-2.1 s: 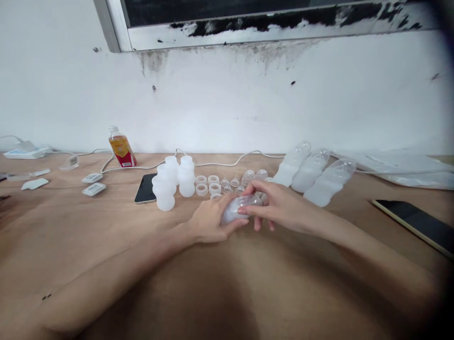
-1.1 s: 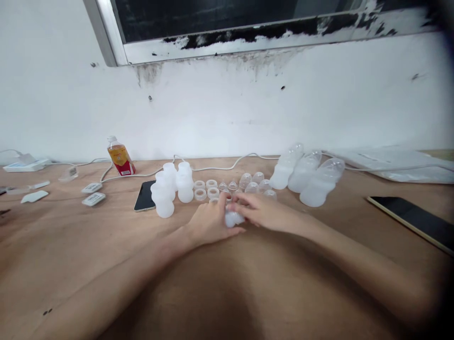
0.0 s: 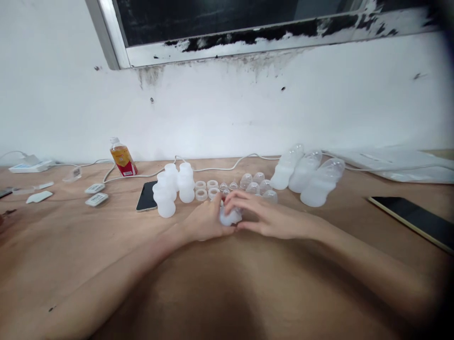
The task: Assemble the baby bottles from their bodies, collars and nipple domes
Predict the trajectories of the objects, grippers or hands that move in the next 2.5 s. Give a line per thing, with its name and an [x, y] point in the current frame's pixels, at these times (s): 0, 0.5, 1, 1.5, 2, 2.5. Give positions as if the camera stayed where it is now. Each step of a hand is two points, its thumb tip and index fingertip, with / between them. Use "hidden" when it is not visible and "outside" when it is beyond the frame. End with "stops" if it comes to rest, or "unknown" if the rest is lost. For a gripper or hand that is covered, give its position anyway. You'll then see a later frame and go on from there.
frosted bottle body: [226, 217] [215, 223] [186, 204] stops
translucent screw collar: [233, 212] [236, 207] [241, 204] [233, 208] [225, 227] [204, 206]
clear silicone nipple: hidden [244, 204] [247, 201] [241, 204] [235, 216] [246, 204]
left hand: [238, 231]/[228, 207] [236, 231]/[225, 211] [192, 203]/[191, 191] [214, 208]/[213, 190] [222, 233]/[227, 220] [204, 213]/[205, 213]
right hand: [238, 226]/[230, 217] [241, 202]/[236, 203] [247, 204]/[246, 199] [240, 206]/[241, 205] [241, 215]/[238, 217] [245, 204]/[248, 200]

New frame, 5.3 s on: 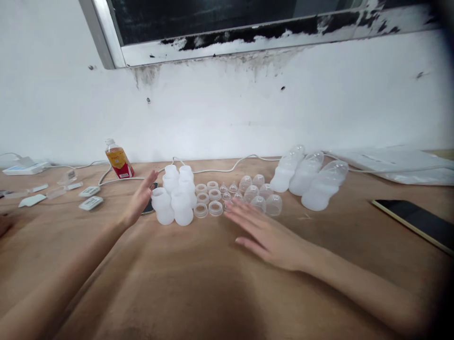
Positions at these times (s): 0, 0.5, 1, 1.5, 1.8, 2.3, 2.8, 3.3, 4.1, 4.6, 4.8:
frosted bottle body: [282, 178] [282, 178] [282, 178] [279, 172] [236, 197] [248, 269] [203, 243] [200, 235] [230, 236] [217, 232] [232, 231]
clear dome cap: [297, 154] [297, 154] [297, 154] [290, 151] [279, 174] [268, 257] [321, 204] [279, 214] stops
translucent screw collar: hidden hidden hidden hidden [262, 182] [233, 216] [215, 237] [211, 231] [240, 233] [236, 225] [242, 228]
clear silicone nipple: hidden hidden hidden hidden hidden hidden [228, 229] [223, 226] [234, 224] [244, 223] [244, 224]
left hand: [150, 187]/[155, 170] [180, 215]/[174, 184] [179, 213]/[168, 183] [141, 194]/[119, 163] [238, 221]/[237, 174] [248, 281]/[253, 253] [215, 253]/[210, 233] [212, 247]/[205, 223] [238, 250]/[239, 214] [237, 246]/[240, 208] [242, 245]/[238, 207]
right hand: [240, 239]/[224, 211] [187, 217]/[178, 184] [205, 183]/[208, 160] [284, 160]/[288, 149] [272, 187]/[266, 160] [257, 261]/[241, 246] [304, 221]/[300, 197] [277, 220]/[281, 199] [233, 227]/[235, 238] [247, 228]/[235, 217] [242, 215]/[248, 234]

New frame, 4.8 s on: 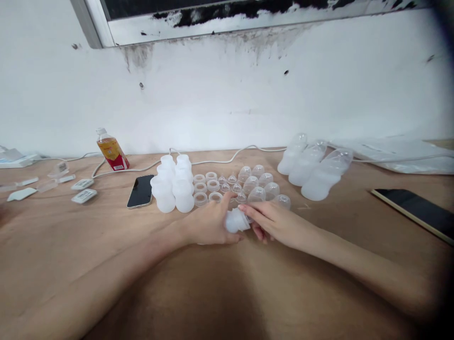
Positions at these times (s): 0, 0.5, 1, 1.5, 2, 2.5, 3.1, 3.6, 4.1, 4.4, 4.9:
frosted bottle body: [231, 222] [185, 226] [152, 211] stops
translucent screw collar: [242, 219] [233, 219] [223, 227] [222, 226] [221, 216] [218, 211] [220, 213] [217, 211] stops
clear silicone nipple: [246, 214] [245, 216] [229, 224] [227, 221] [238, 209] [235, 205] [231, 208] stops
frosted bottle body: [321, 182] [321, 182] [321, 182] [321, 182] [321, 182] [321, 182] [328, 192] [228, 243] [222, 227] [220, 226] [197, 222]
clear dome cap: [341, 159] [341, 159] [341, 159] [341, 159] [341, 159] [341, 159] [345, 163] [247, 228] [246, 222] [246, 226] [261, 213]
translucent screw collar: hidden hidden hidden hidden hidden hidden hidden hidden [233, 223] [231, 225] [213, 208]
clear silicone nipple: hidden hidden hidden hidden hidden hidden hidden hidden hidden [244, 226] [223, 200]
left hand: [242, 236]/[238, 197] [202, 236]/[194, 214] [162, 206]/[152, 195] [203, 240]/[203, 214] [222, 224]/[223, 209] [217, 219]/[223, 210] [221, 223]/[226, 209] [246, 246]/[237, 222] [241, 239]/[238, 214] [239, 239]/[233, 217] [228, 220]/[221, 207]
right hand: [243, 206]/[249, 224] [251, 223]/[235, 211] [225, 227]/[222, 225] [226, 222]/[220, 222] [236, 211]/[234, 208] [234, 210]/[229, 197] [317, 165]/[334, 164] [228, 230]/[237, 225] [235, 234]/[238, 219] [248, 237]/[243, 218] [259, 220]/[258, 207]

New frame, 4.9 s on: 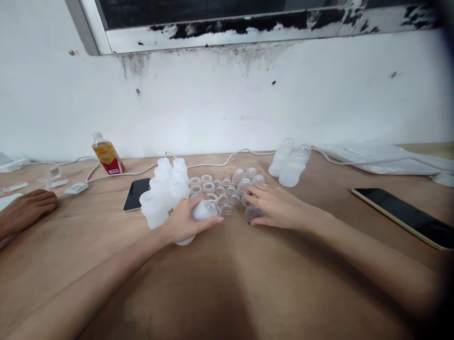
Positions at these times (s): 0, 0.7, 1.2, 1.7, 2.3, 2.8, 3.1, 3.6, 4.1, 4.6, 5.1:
frosted bottle body: [194, 223] [217, 225] [206, 231] [217, 231] [203, 216] [176, 215] stops
translucent screw collar: [209, 209] [225, 222] [226, 217] [230, 223] [243, 197] [233, 231] [233, 231] [223, 231] [198, 216] stops
clear silicone nipple: [218, 201] [233, 218] [237, 218] [242, 218] [253, 196] [236, 226] [237, 225] [228, 229] [240, 212] stops
frosted bottle body: [291, 172] [291, 172] [291, 172] [291, 172] [291, 172] [291, 172] [291, 172] [291, 172] [291, 172] [291, 172] [271, 207]
clear dome cap: [303, 153] [303, 153] [303, 153] [303, 153] [303, 153] [303, 153] [303, 153] [303, 153] [303, 153] [303, 153] [293, 190]
left hand: [223, 219]/[216, 208] [235, 244]/[224, 207] [230, 244]/[219, 220] [231, 249]/[219, 219] [223, 235]/[215, 214] [174, 218]/[179, 200] [166, 210]/[176, 192] [229, 243]/[227, 223] [201, 227]/[204, 228] [202, 219]/[209, 217] [222, 231]/[226, 224]
right hand: [252, 219]/[251, 207] [220, 223]/[221, 217] [235, 231]/[223, 226] [233, 224]/[224, 223] [257, 205]/[236, 195] [238, 235]/[230, 229] [237, 229]/[230, 229] [227, 230]/[225, 234] [243, 214]/[243, 211] [249, 188]/[249, 182] unknown

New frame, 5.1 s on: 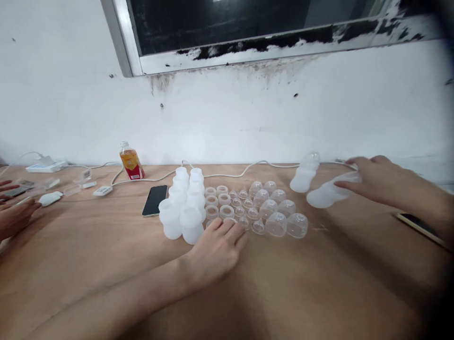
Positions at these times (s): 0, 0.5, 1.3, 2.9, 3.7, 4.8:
frosted bottle body: [297, 228] [268, 276] [214, 270] [242, 247] [145, 245] [166, 235]
clear dome cap: [323, 213] [308, 272] [326, 258] [288, 241] stops
translucent screw collar: hidden [287, 273] [240, 253] [271, 233] [249, 264] [236, 251]
clear silicone nipple: hidden [303, 270] [254, 246] [285, 227] [253, 260] hidden
left hand: [241, 247]/[245, 241] [264, 295]/[270, 249] [228, 275]/[234, 270] [258, 250]/[246, 243] [152, 255]/[147, 232] [241, 265]/[240, 247]

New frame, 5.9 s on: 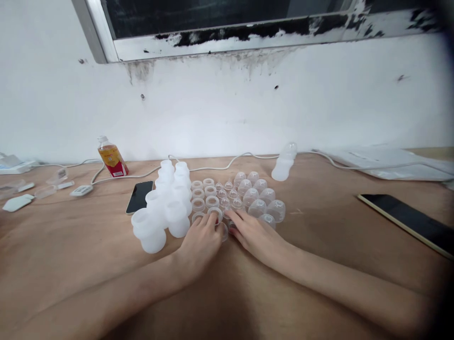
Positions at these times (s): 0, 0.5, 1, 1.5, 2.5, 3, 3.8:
frosted bottle body: [282, 168] [282, 167] [257, 239] [211, 267] [229, 238] [227, 248] [173, 245]
clear dome cap: [290, 150] [289, 150] [310, 226] [355, 206] [273, 205] stops
translucent screw collar: [287, 158] [287, 183] [289, 229] [246, 241] [254, 228] [257, 235] [222, 287]
clear silicone nipple: hidden hidden [302, 226] [252, 233] [266, 225] [251, 247] [228, 280]
left hand: [217, 236]/[221, 228] [219, 246]/[228, 224] [260, 265]/[260, 212] [227, 248]/[226, 267] [238, 250]/[237, 228] [229, 264]/[231, 241] [181, 253]/[167, 225]

